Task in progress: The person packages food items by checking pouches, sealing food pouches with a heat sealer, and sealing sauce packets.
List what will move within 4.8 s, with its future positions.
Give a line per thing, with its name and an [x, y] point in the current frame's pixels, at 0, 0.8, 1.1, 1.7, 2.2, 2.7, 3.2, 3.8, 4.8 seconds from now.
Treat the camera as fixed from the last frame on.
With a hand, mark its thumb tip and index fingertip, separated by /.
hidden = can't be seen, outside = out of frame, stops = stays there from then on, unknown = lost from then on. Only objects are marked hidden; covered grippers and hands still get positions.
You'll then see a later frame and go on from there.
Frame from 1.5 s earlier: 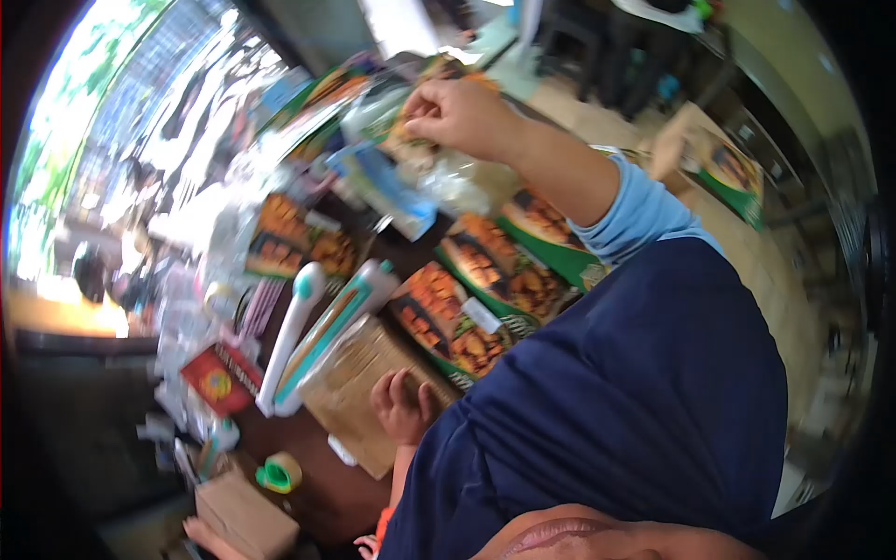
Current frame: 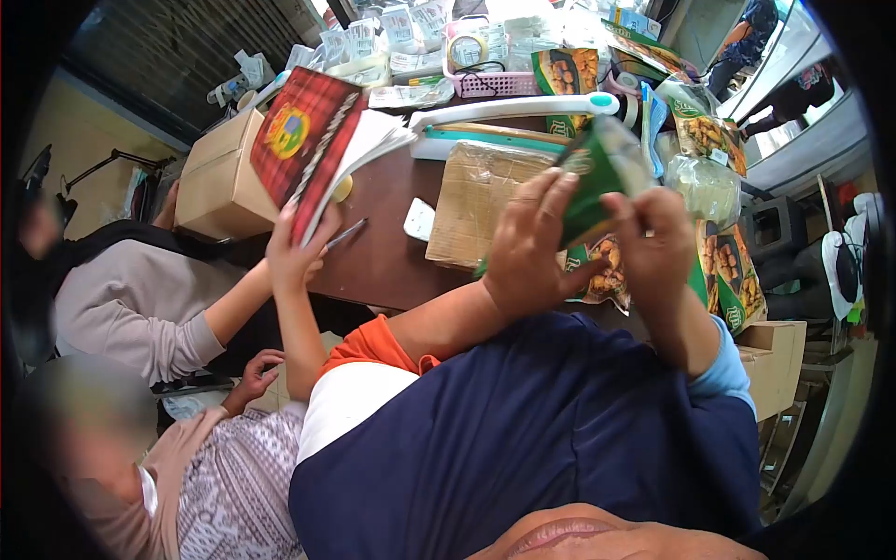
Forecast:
green and orange food pouch: [591, 185] [481, 203] [477, 190] [487, 205] [496, 220] [503, 222] [513, 200] [513, 183] [510, 179]
left hand: [603, 262]/[565, 176] [495, 257]/[451, 196] [463, 230]/[444, 197] [449, 186]/[456, 174] [458, 169]/[465, 162] [491, 158]/[488, 169] [496, 139]/[479, 145] [496, 130]/[480, 139] [522, 108]/[512, 113]
right hand: [610, 199]/[630, 218] [514, 268]/[458, 234] [490, 259]/[475, 239] [514, 200]/[514, 156] [543, 174]/[537, 161] [539, 161]/[542, 176] [549, 142]/[567, 150] [506, 249]/[491, 176] [519, 221]/[501, 166]

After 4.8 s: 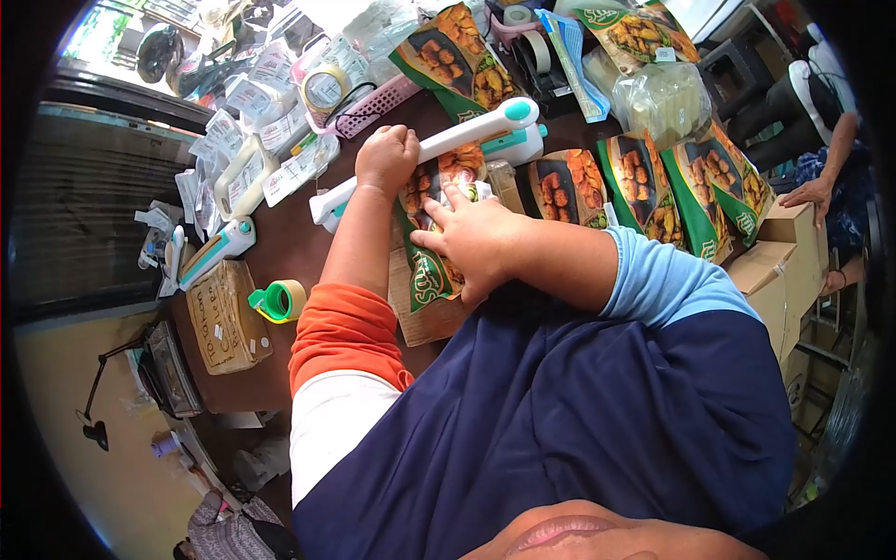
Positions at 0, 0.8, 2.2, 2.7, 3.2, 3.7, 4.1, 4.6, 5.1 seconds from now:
left hand: [412, 132]/[405, 140] [415, 134]/[408, 143] [408, 140]/[401, 141] [401, 147]/[408, 140] stops
right hand: [474, 293]/[422, 232] [474, 286]/[426, 224] [480, 110]/[475, 107] [482, 121]/[484, 116] [477, 116]/[478, 112] stops

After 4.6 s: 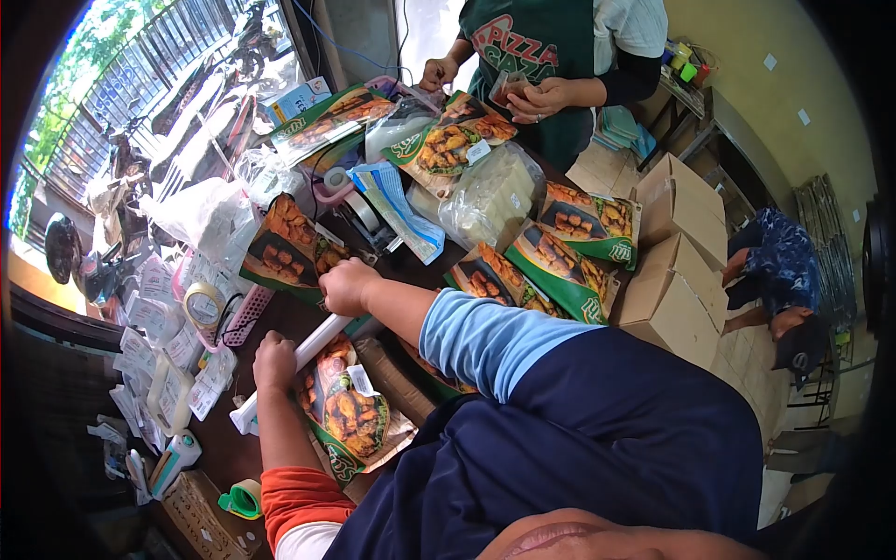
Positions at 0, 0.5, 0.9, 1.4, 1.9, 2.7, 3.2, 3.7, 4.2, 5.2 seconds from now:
white and teal heat sealer: [312, 349] [311, 349] [310, 349] [308, 350] [290, 362] [291, 353] [305, 356] stops
left hand: [290, 345]/[285, 345] [288, 345]/[283, 343] [287, 346]/[283, 343] [282, 341]/[278, 338] [255, 381]/[232, 388] [262, 349]/[262, 355] [274, 343]/[275, 349] [275, 343]/[276, 350] [277, 343]/[277, 349] [284, 349]/[281, 350]
right hand: [329, 300]/[331, 294] [329, 300]/[331, 294] [330, 301]/[331, 294] [327, 294]/[325, 289] [353, 409]/[380, 361] [345, 420]/[353, 351] [345, 421]/[359, 351] [345, 423]/[360, 353] [348, 421]/[361, 353] [340, 290]/[339, 284]

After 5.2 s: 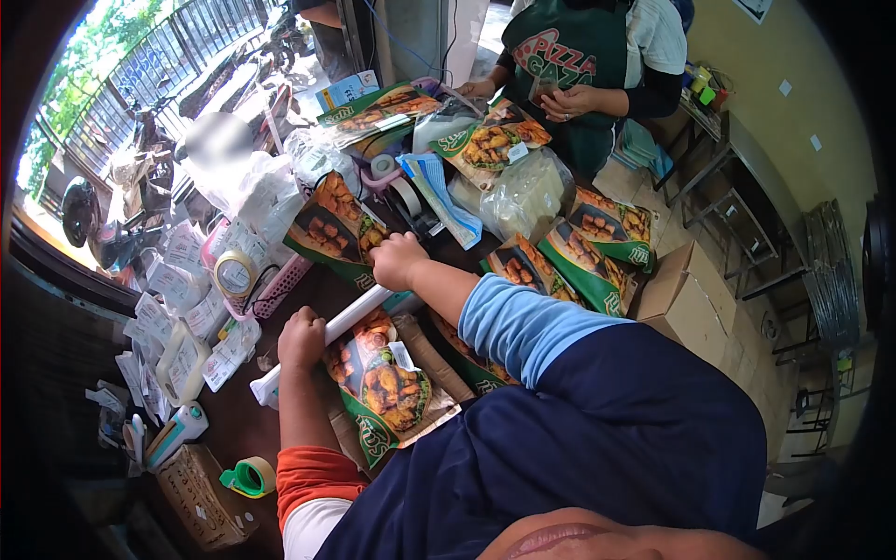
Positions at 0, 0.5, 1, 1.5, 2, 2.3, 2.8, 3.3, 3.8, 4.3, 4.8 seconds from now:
green and orange food pouch: [385, 385] [385, 385] [385, 385] [385, 385] [385, 385] [385, 385] [385, 385] [385, 385] [385, 385] [385, 385] [400, 405]
left hand: [319, 320]/[314, 322] [317, 321]/[313, 322] [316, 321]/[314, 321] [314, 320]/[312, 321] [317, 320]/[314, 320] [318, 323]/[315, 323] [316, 322]/[314, 324] [316, 324]/[314, 326] [317, 323]/[315, 326] [317, 325]/[305, 327] [384, 407]/[364, 387]
right hand: [382, 266]/[379, 262] [383, 267]/[380, 264] [383, 267]/[379, 265] [383, 271]/[383, 268] [383, 263]/[382, 262] [388, 273]/[388, 267] [383, 269]/[383, 269] [383, 272]/[382, 272] [382, 271]/[383, 271] [411, 291]/[423, 285] [405, 402]/[401, 398]

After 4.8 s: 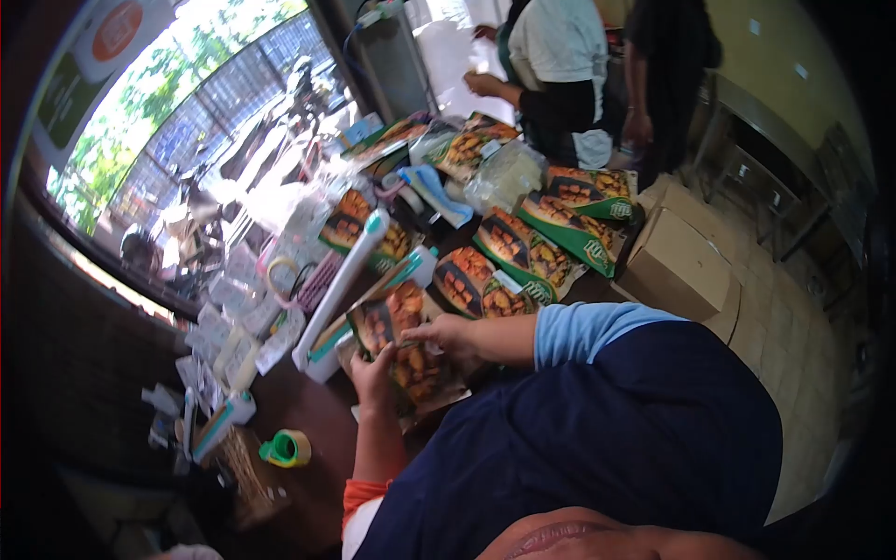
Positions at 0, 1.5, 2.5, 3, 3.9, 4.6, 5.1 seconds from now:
green and orange food pouch: [407, 350] [555, 310] [592, 297] [606, 275] [534, 199] [385, 164] [377, 181]
left hand: [390, 344]/[379, 337] [537, 324]/[506, 279] [499, 316]/[480, 291] [517, 313]/[507, 293] [449, 308]/[428, 298] [431, 334]/[410, 327] [431, 332]/[411, 327]
right hand: [403, 334]/[406, 340] [572, 319]/[600, 285] [599, 316]/[618, 275] [626, 270]/[619, 256] [553, 209]/[540, 193] [395, 193]/[404, 160] [381, 207]/[399, 169]

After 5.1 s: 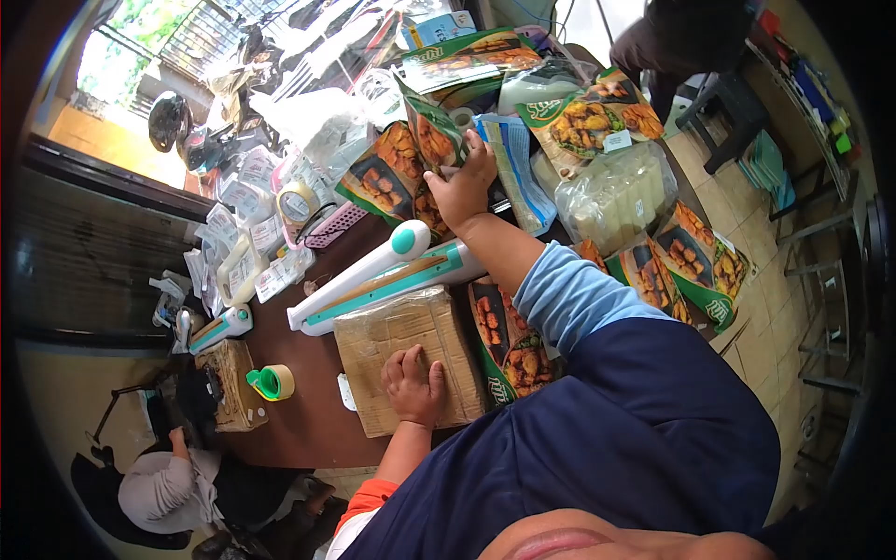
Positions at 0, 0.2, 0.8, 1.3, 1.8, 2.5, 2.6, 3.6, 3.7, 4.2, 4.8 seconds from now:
green and orange food pouch: [435, 132] [440, 141] [428, 177] stops
green and orange food pouch: [699, 260] [699, 260] [699, 260] [694, 257] [758, 293] [482, 456] [460, 461] [419, 454] [414, 459] [433, 470] [440, 476]
left hand: [438, 364]/[418, 349] [438, 365]/[418, 349] [437, 364]/[420, 347] [436, 365]/[420, 349] [436, 367]/[420, 351] [475, 456]/[437, 427] [460, 459]/[417, 439] [438, 475]/[364, 466] [419, 511]/[368, 503] [411, 516]/[418, 533] [444, 492]/[375, 446]
right hand: [430, 172]/[471, 130] [433, 174]/[487, 125] [689, 251]/[699, 195] [689, 247]/[689, 214] [757, 319]/[796, 308] [478, 484]/[501, 475] [460, 485]/[462, 477] [439, 478]/[429, 441] [438, 475]/[439, 431] [442, 477]/[454, 447] [452, 488]/[460, 467]

